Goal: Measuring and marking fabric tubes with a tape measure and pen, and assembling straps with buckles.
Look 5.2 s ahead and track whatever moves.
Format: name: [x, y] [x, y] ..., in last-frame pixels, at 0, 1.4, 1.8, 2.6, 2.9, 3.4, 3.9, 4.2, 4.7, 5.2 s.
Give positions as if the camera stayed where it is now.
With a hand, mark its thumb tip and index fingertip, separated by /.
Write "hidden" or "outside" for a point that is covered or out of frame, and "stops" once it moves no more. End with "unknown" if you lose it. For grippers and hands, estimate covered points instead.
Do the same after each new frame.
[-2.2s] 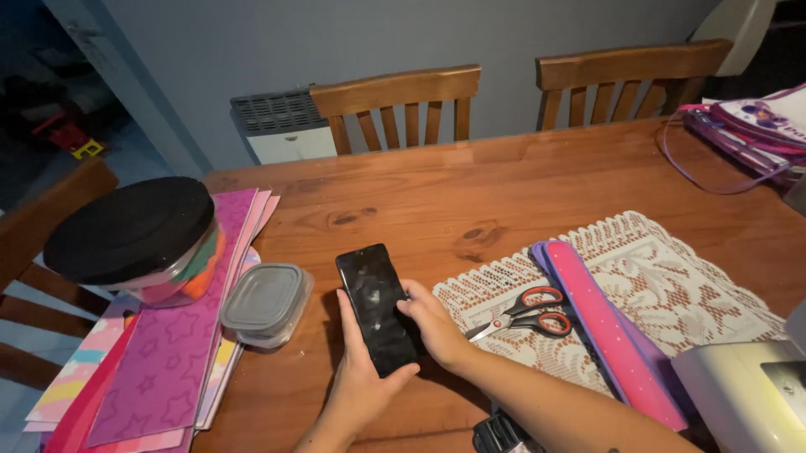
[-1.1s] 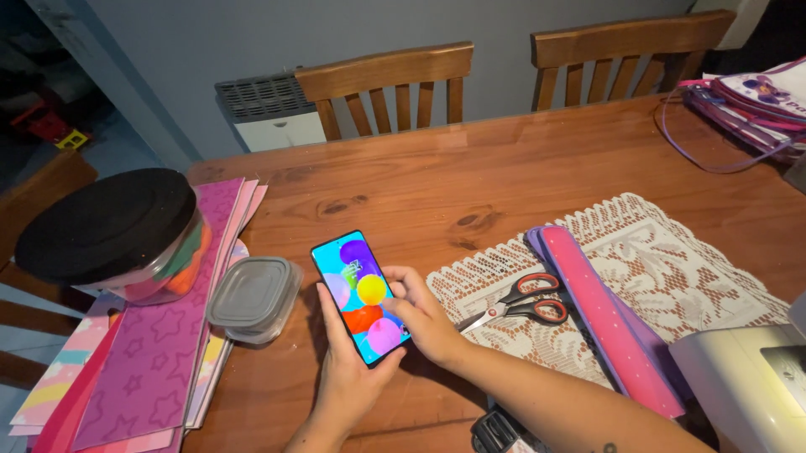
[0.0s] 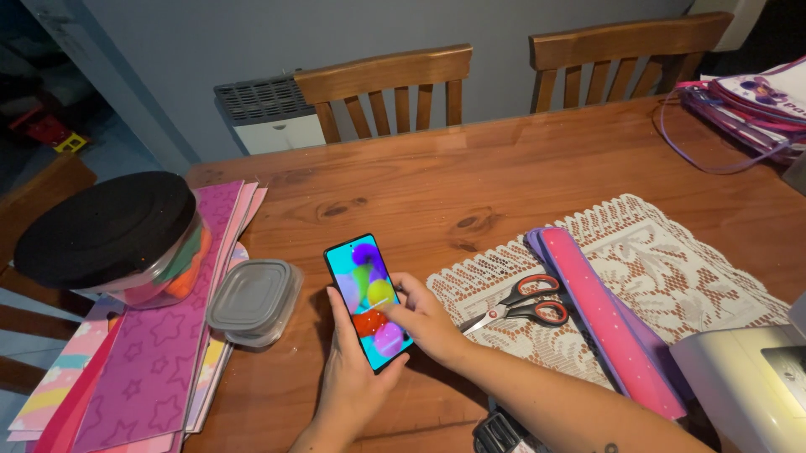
black smartphone: [368, 302] [366, 302] [357, 300] [387, 311] [391, 312] [389, 312] [357, 298] stops
left hand: [404, 358]/[329, 291] [402, 355]/[329, 292] [399, 352]/[312, 289] [412, 369]/[355, 296] [414, 371]/[361, 295] [416, 370]/[353, 294] [400, 354]/[314, 288] [396, 347]/[307, 286] stops
right hand: [378, 303]/[373, 290] [369, 320]/[372, 285] [384, 325]/[363, 269] [408, 244]/[378, 272] [408, 242]/[384, 273] [405, 246]/[383, 278] [390, 274]/[363, 292] [383, 313]/[358, 291] stops

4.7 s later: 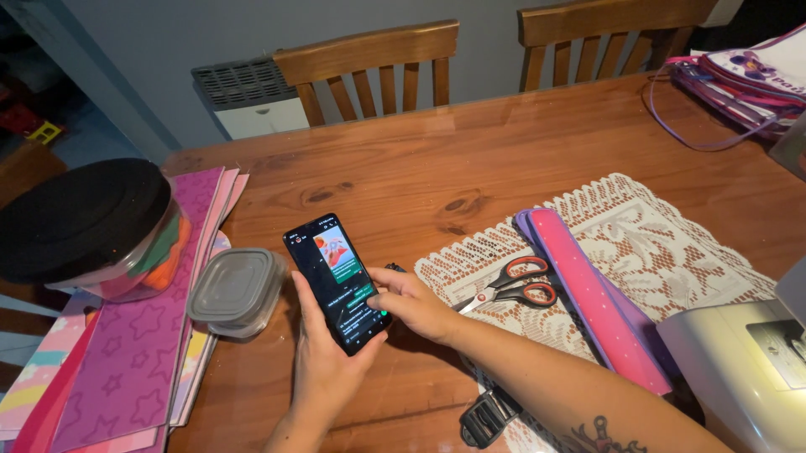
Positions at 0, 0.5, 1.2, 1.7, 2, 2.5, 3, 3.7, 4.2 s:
left hand: [381, 335]/[291, 274] [382, 336]/[291, 273] [380, 335]/[288, 272] [379, 337]/[289, 274] [381, 336]/[286, 279] [341, 336]/[342, 291] [341, 343]/[344, 297] stops
right hand: [369, 301]/[342, 277] [368, 302]/[341, 278] [368, 314]/[341, 274] [363, 318]/[341, 272] [364, 314]/[342, 286] [375, 320]/[342, 285] [370, 328]/[343, 285] [352, 315]/[346, 287] [360, 315]/[344, 285]

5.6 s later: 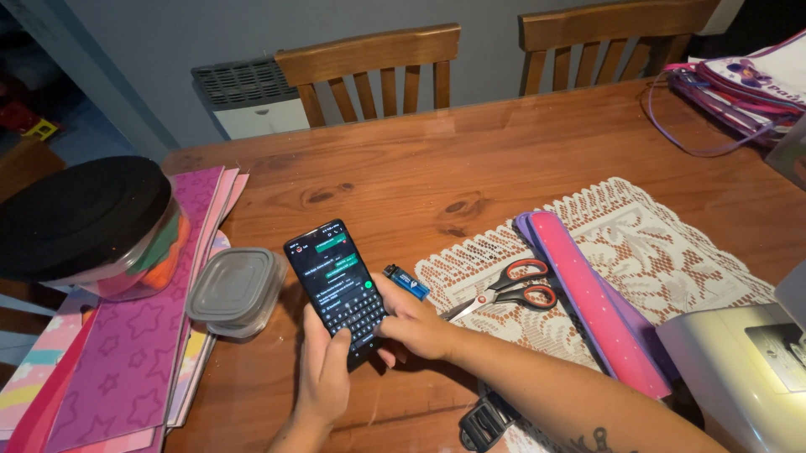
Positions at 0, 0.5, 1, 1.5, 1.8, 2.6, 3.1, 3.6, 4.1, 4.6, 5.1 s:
left hand: [341, 330]/[340, 298] [342, 344]/[342, 299] [346, 348]/[346, 297] [343, 348]/[350, 291] [347, 341]/[344, 288] [340, 322]/[340, 299] [344, 324]/[338, 298] [356, 329]/[349, 299] [311, 309]/[335, 293] [303, 308]/[343, 288] [300, 312]/[343, 289]
right hand: [372, 327]/[345, 292] [377, 335]/[348, 286] [375, 327]/[349, 290] [373, 325]/[348, 289] [374, 327]/[348, 289] [363, 318]/[351, 291] [367, 324]/[350, 290] [371, 287]/[358, 305] [369, 342]/[339, 279] [376, 341]/[339, 285] [376, 337]/[340, 286]

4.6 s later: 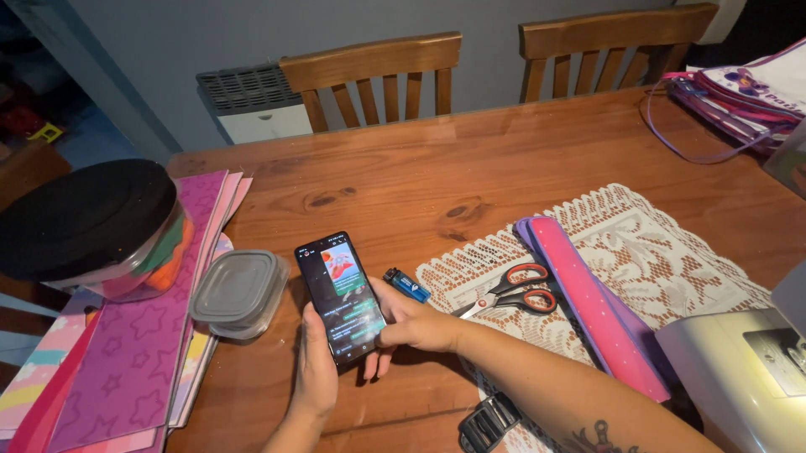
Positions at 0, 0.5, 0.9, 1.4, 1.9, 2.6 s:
black smartphone: [340, 298] [340, 299] [340, 299] [340, 300] [357, 272] [329, 229]
left hand: [306, 309]/[345, 290] [303, 313]/[345, 291] [301, 315]/[346, 297] [299, 316]/[343, 296] [315, 309]/[347, 281] [281, 315]/[269, 297]
right hand: [377, 343]/[341, 287] [377, 339]/[342, 288] [380, 340]/[342, 286] [376, 342]/[343, 291] [353, 258]/[344, 272] [316, 224]/[330, 236]

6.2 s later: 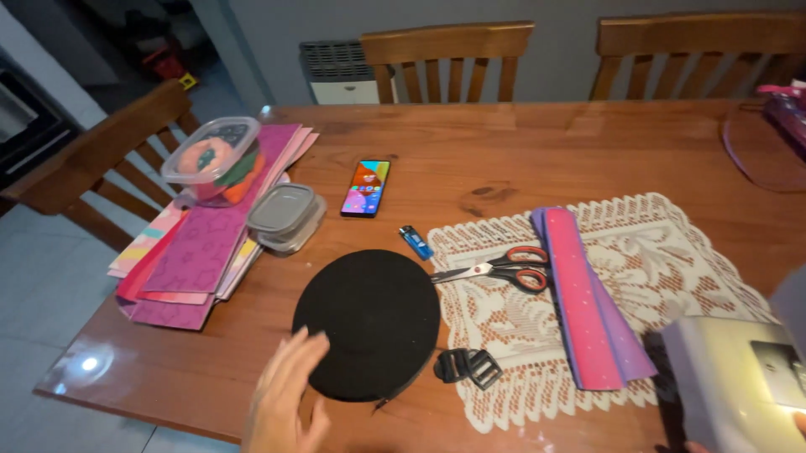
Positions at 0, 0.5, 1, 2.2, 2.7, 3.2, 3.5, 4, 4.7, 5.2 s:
small container with grey lid: [282, 210] [287, 198] [202, 202] [193, 219] stops
small clear plastic container: [293, 235] [293, 235] [293, 235] [293, 215] [299, 227] [297, 235] stops
clear plastic lid: hidden hidden [276, 216] [290, 206] [331, 175] [332, 176] [334, 176] [332, 176] [294, 224] [297, 230]
green tape measure: hidden hidden [293, 219] [293, 219] [293, 219] [300, 227] [295, 221] [259, 198] [205, 195] [255, 203]
left hand: [312, 391]/[322, 338] [316, 211]/[305, 193] [238, 208]/[225, 196] [282, 233]/[265, 208] [305, 258]/[268, 217] [300, 242]/[294, 241] [283, 222]/[285, 225] [229, 192]/[234, 191] [164, 195]/[175, 192] [213, 206]/[219, 206]

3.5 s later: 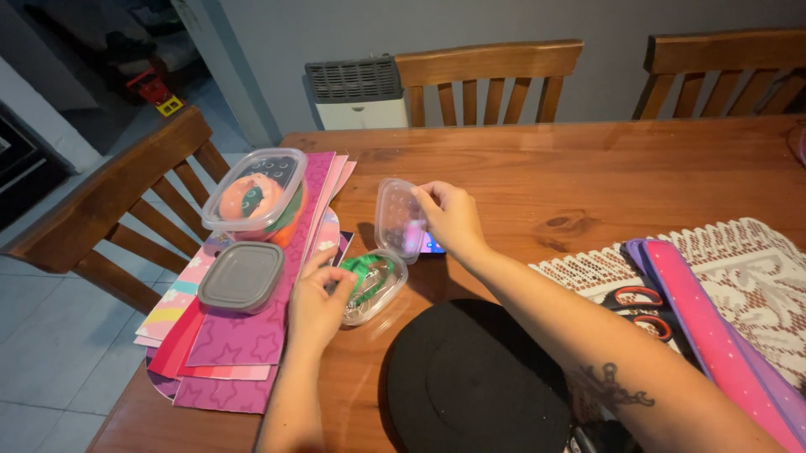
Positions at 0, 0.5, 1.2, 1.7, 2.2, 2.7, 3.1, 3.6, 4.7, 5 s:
clear plastic lid: [401, 219] [399, 220] [361, 278] [363, 285] stops
green tape measure: [361, 274] [328, 253] [270, 257] [328, 261] [631, 411] [700, 379] [691, 429] stops
left hand: [353, 279]/[354, 282] [300, 251]/[304, 249] [229, 264]/[241, 259] [282, 270]/[291, 271] outside outside outside outside [386, 311]/[388, 316] [371, 300]/[374, 306]
right hand: [416, 193]/[412, 196] [408, 194]/[405, 199] [352, 323]/[356, 303] [393, 280]/[399, 281] [782, 368]/[772, 368] outside/[641, 448] outside outside outside outside

